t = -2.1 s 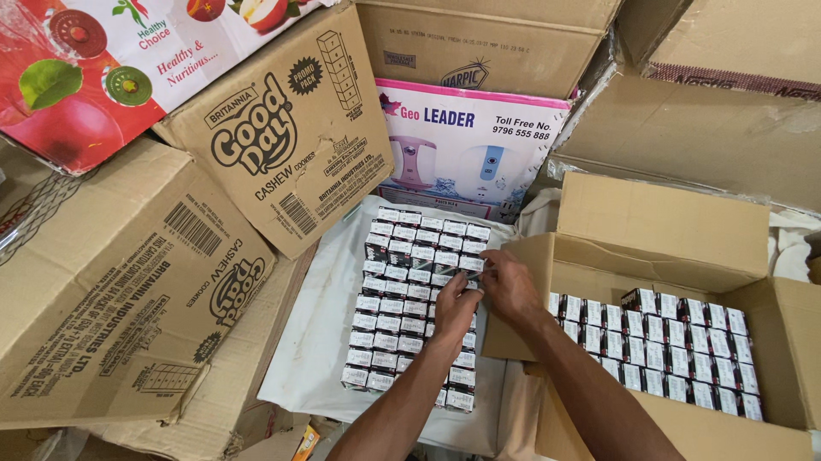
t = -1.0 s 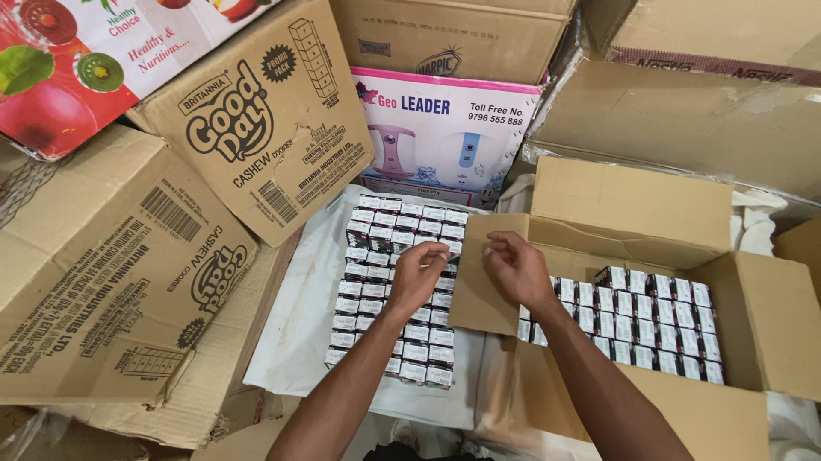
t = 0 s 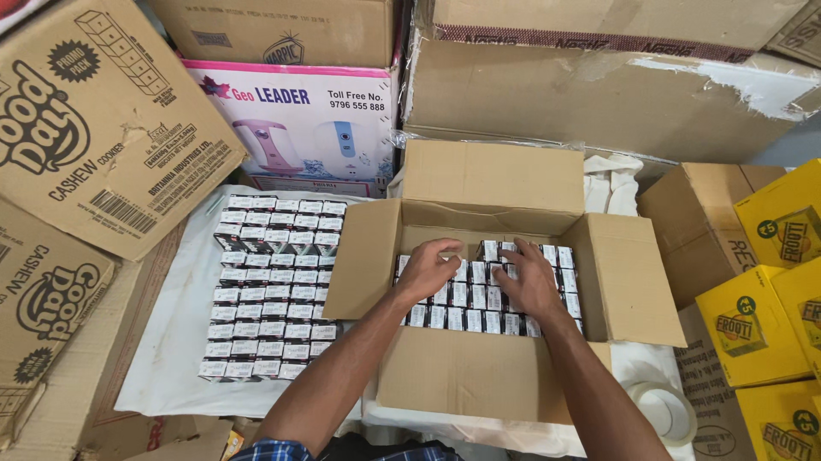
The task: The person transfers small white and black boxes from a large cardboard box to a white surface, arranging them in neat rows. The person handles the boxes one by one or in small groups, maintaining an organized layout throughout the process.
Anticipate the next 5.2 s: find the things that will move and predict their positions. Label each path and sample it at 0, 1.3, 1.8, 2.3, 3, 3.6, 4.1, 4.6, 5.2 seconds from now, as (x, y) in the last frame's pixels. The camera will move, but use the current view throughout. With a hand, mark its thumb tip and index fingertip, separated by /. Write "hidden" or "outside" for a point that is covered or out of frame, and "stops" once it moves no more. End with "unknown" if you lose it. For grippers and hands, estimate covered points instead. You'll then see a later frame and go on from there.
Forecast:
small white and black box: (489, 251) (472, 247) (454, 234) (393, 237) (315, 258) (320, 258) stops
left hand: (457, 258)/(459, 243) (480, 252)/(468, 235) (453, 243)/(450, 225) (381, 247)/(371, 217) (296, 276)/(295, 252) (299, 284)/(303, 257) (298, 281)/(304, 258) (300, 269)/(305, 240) (406, 267)/(418, 226)
right hand: (497, 270)/(501, 254) (487, 275)/(476, 254) (468, 263)/(466, 218) (394, 256)/(405, 216) (321, 270)/(321, 246) (324, 273)/(324, 254) (325, 275)/(320, 254) (337, 267)/(338, 237) (444, 264)/(455, 233)

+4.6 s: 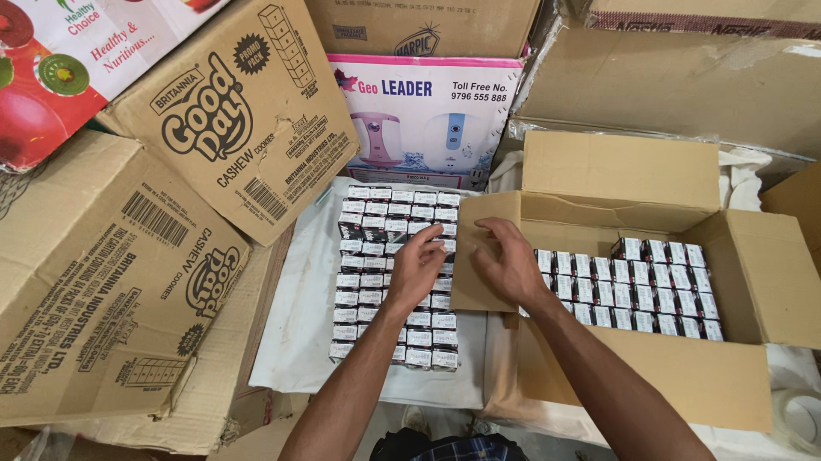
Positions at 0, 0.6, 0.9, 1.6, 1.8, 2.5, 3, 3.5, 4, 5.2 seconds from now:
small white and black box: (629, 248) (629, 248) (629, 248) (628, 242) (630, 242) (626, 223) (584, 219) (489, 223) (419, 230) (415, 242)
left hand: (441, 253)/(442, 225) (552, 255)/(559, 214) (590, 255)/(594, 219) (640, 250)/(612, 224) (653, 251)/(619, 222) (637, 231)/(617, 199) (588, 223)/(576, 182) (487, 228)/(476, 203) (411, 237)/(404, 217) (415, 249)/(404, 236)
right hand: (478, 252)/(477, 223) (590, 252)/(595, 222) (635, 259)/(638, 229) (644, 262)/(643, 235) (645, 261)/(641, 234) (643, 249)/(643, 219) (587, 237)/(598, 201) (497, 237)/(500, 204) (429, 245)/(427, 215) (430, 252)/(423, 235)

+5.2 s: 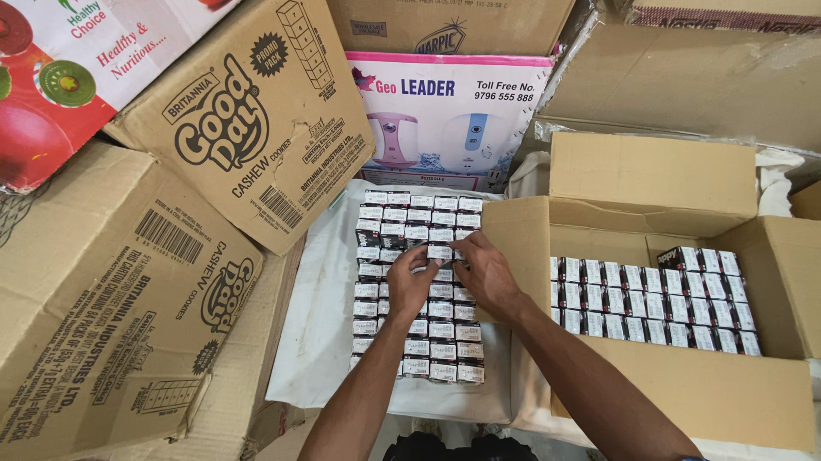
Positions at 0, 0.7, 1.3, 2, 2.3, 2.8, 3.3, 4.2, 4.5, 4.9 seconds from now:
small white and black box: (686, 259) (686, 259) (686, 259) (686, 258) (680, 257) (676, 241) (644, 231) (454, 245) (414, 242) (407, 250)
left hand: (440, 262)/(426, 247) (465, 244)/(465, 218) (618, 263)/(626, 219) (694, 269)/(695, 240) (691, 268)/(691, 244) (701, 251)/(688, 221) (674, 244)/(659, 203) (444, 230)/(445, 240) (399, 231)/(402, 241) (401, 247)/(396, 242)
right hand: (457, 266)/(449, 248) (503, 252)/(501, 217) (658, 260)/(662, 233) (717, 276)/(722, 245) (710, 280)/(718, 247) (703, 272)/(705, 242) (660, 254)/(671, 208) (469, 247)/(462, 223) (430, 258)/(427, 227) (418, 259)/(416, 238)

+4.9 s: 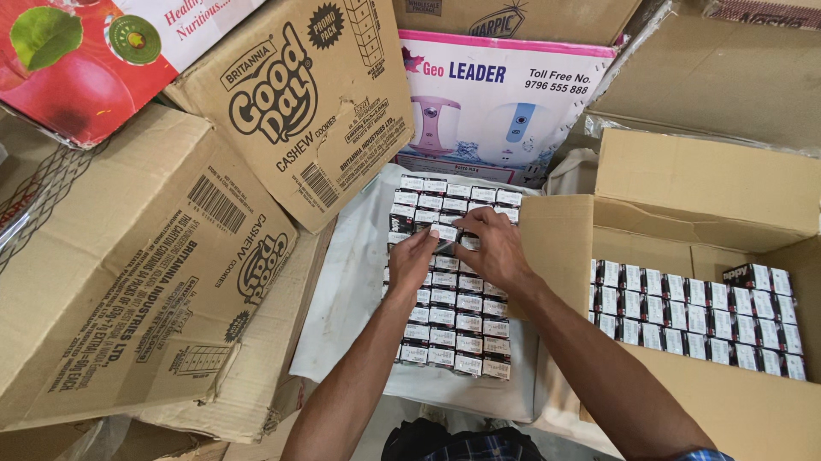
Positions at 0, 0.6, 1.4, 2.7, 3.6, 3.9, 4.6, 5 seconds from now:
small white and black box: (757, 277) (757, 277) (757, 277) (757, 277) (746, 262) (743, 259) (637, 258) (540, 261)
left hand: (438, 232)/(432, 228) (445, 242)/(434, 239) (511, 229)/(509, 198) (773, 289)/(764, 260) (782, 280)/(762, 258) (793, 281)/(761, 250) (668, 279)/(637, 235) (551, 284)/(536, 249)
right hand: (455, 246)/(454, 225) (465, 256)/(460, 236) (532, 256)/(536, 213) (781, 302)/(793, 264) (774, 295)/(782, 256) (761, 295)/(771, 254) (641, 286)/(644, 251) (539, 288)/(559, 246)

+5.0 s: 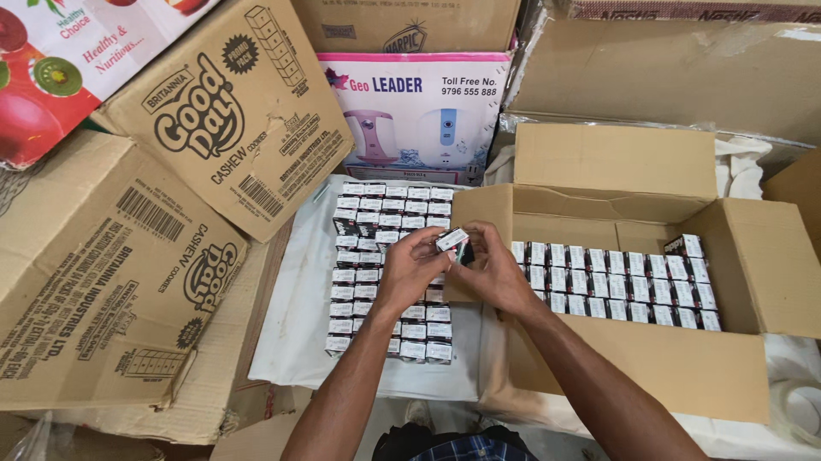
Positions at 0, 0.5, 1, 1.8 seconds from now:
small white and black box: (453, 242) (370, 231) (361, 235) (361, 234)
left hand: (457, 259)/(445, 230) (363, 238)/(354, 212) (349, 245)/(347, 229) (353, 247)/(351, 229)
right hand: (445, 263)/(463, 226) (376, 246)/(374, 217) (369, 245)/(362, 223) (374, 260)/(364, 232)

